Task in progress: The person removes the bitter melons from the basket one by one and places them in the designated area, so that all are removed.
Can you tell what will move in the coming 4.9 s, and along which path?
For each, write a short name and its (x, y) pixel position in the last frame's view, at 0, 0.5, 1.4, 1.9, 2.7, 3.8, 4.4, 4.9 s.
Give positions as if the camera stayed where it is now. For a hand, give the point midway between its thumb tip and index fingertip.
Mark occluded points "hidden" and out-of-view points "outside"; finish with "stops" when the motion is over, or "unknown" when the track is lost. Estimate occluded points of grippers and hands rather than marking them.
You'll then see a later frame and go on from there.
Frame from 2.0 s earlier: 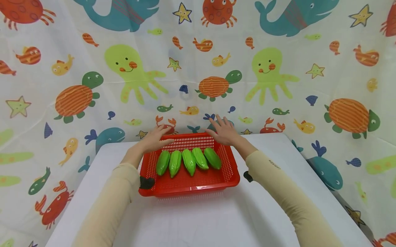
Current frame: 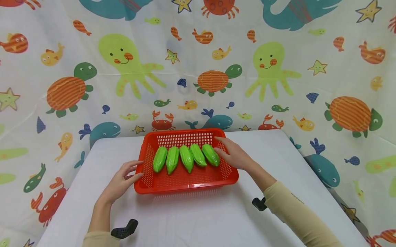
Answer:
right hand: (211, 144) (208, 144) (182, 135) (164, 130) (151, 127) (149, 145) (146, 148) (149, 154)

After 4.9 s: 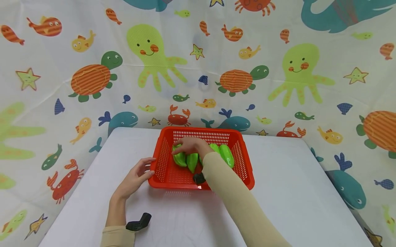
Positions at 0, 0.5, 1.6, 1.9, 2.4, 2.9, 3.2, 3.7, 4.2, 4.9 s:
green bitter melon: (179, 156) (179, 156) (178, 155) (177, 153) (178, 150) (181, 145) (183, 144) (188, 142) (202, 140) (235, 138)
right hand: (169, 151) (169, 152) (168, 152) (168, 149) (169, 145) (173, 140) (175, 139) (181, 137) (197, 133) (231, 131)

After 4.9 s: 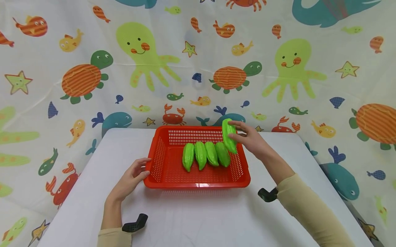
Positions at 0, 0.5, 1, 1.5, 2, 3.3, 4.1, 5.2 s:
green bitter melon: (230, 136) (251, 138) (255, 146) (256, 152) stops
right hand: (225, 129) (247, 131) (252, 140) (251, 146) (250, 147) (251, 146) (257, 143) (251, 125)

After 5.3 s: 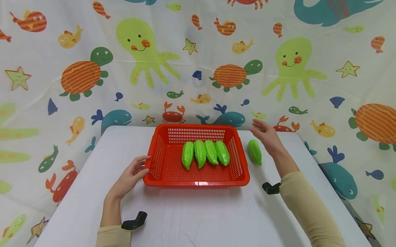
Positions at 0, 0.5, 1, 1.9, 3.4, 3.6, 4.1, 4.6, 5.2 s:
right hand: (249, 123) (239, 121) (233, 117) (214, 108) (194, 116) (190, 122) (186, 130) (184, 138) (181, 143)

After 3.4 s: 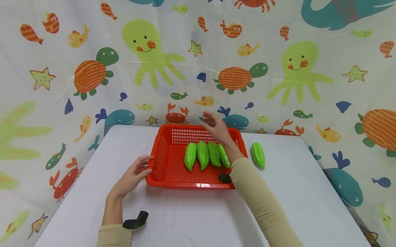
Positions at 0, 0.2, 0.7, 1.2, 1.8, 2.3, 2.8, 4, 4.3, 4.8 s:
green bitter melon: (191, 156) (191, 156) (191, 156) (191, 156) (191, 156) (187, 156) (186, 156) (181, 157) (181, 157) (182, 160)
right hand: (198, 118) (194, 123) (189, 132) (187, 139) (185, 144) (180, 149) (179, 151) (174, 156) (172, 157) (171, 161)

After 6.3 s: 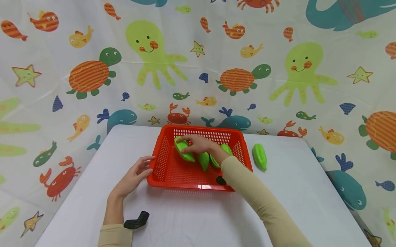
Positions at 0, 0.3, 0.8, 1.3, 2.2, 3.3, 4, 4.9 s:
green bitter melon: (184, 150) (184, 145) (189, 134) (204, 127) (244, 122) (275, 141) (277, 146) (273, 158)
right hand: (175, 148) (176, 143) (182, 131) (196, 121) (240, 116) (272, 133) (276, 139) (269, 152)

